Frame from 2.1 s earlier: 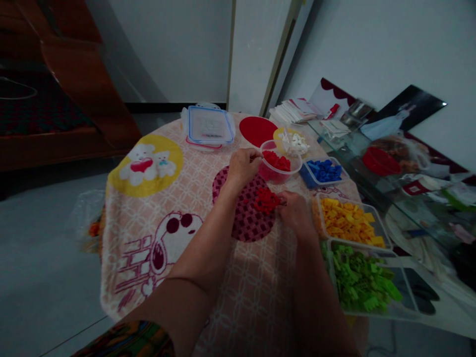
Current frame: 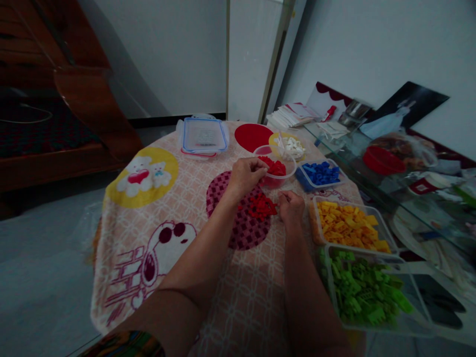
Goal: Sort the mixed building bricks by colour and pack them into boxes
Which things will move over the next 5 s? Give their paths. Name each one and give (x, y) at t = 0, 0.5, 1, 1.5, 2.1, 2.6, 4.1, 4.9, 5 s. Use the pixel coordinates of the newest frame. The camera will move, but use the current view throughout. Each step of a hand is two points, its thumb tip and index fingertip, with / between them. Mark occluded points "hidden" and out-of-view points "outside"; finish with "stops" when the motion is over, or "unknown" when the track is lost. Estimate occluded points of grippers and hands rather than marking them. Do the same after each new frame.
small red building brick: hidden (270, 206) (279, 178) (272, 168) hidden hidden hidden hidden hidden
small red building brick: hidden hidden hidden hidden (278, 206) (277, 207) (272, 166) hidden hidden
left hand: (264, 172)/(267, 173) (268, 207)/(263, 204) (276, 181)/(278, 180) (270, 171)/(274, 151) (274, 205)/(279, 210) (272, 206)/(276, 210) (269, 168)/(273, 161) (272, 171)/(279, 165) (274, 176)/(277, 179)

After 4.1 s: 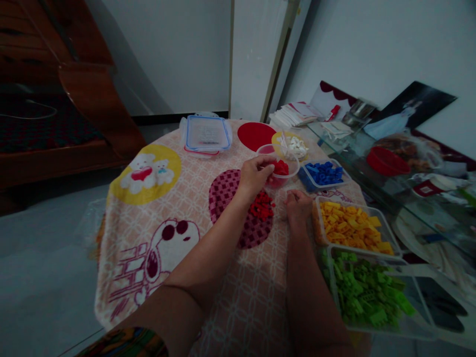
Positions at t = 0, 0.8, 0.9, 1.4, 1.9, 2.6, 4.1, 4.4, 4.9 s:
left hand: (272, 167)/(276, 161) (275, 170)/(282, 164) (277, 175)/(280, 179) (269, 205)/(272, 204) (263, 195)/(267, 194) (259, 196)/(265, 196) (267, 184)/(267, 187) (262, 200)/(265, 198) (261, 197)/(267, 198)

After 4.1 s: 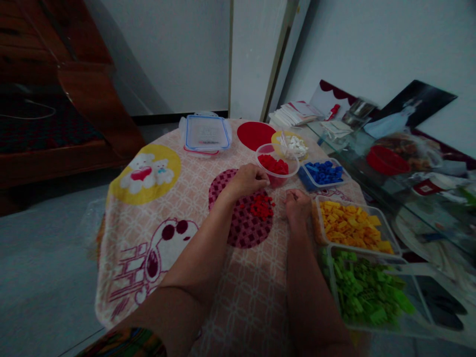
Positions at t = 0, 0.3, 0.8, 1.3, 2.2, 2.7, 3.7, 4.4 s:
small red building brick: hidden (266, 199) (267, 197) (271, 189) (274, 171) hidden hidden hidden
left hand: (266, 184)/(267, 187) (262, 199)/(264, 198) (261, 196)/(267, 198) (269, 189)/(271, 192) (271, 174)/(273, 177) (258, 201)/(263, 202) (267, 193)/(270, 195) (280, 178)/(287, 162)

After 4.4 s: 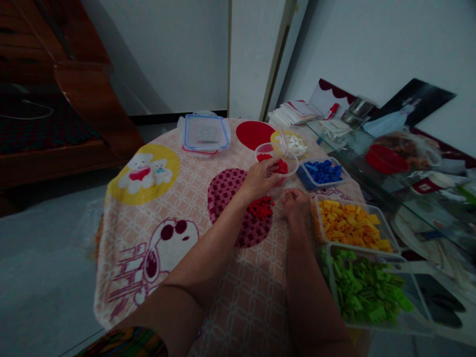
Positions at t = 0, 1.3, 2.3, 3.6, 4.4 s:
small red building brick: hidden (269, 202) (276, 170) hidden hidden
left hand: (279, 177)/(286, 161) (265, 198)/(268, 200) (272, 174)/(277, 173) (277, 174)/(279, 176) (268, 203)/(274, 206)

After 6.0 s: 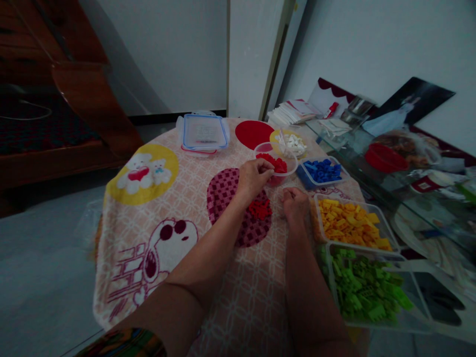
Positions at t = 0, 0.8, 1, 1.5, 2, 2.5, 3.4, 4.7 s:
left hand: (271, 172)/(273, 171) (267, 204)/(272, 206) (266, 203)/(272, 205) (273, 196)/(280, 199) (274, 193)/(278, 194) (267, 203)/(272, 205) (269, 195)/(276, 199) (279, 180)/(283, 182)

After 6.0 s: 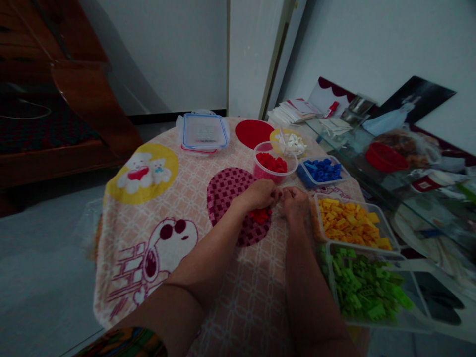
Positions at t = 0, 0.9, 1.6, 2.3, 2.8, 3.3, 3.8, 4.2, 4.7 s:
small red building brick: (274, 201) (278, 167) hidden hidden hidden hidden hidden hidden hidden
small red building brick: hidden hidden hidden (278, 207) (274, 201) (281, 189) (275, 163) hidden hidden
left hand: (269, 201)/(274, 206) (273, 172)/(281, 164) (280, 194)/(283, 195) (272, 214)/(277, 216) (270, 203)/(271, 208) (283, 192)/(279, 196) (272, 168)/(278, 161) (276, 172)/(281, 156) (271, 170)/(279, 157)

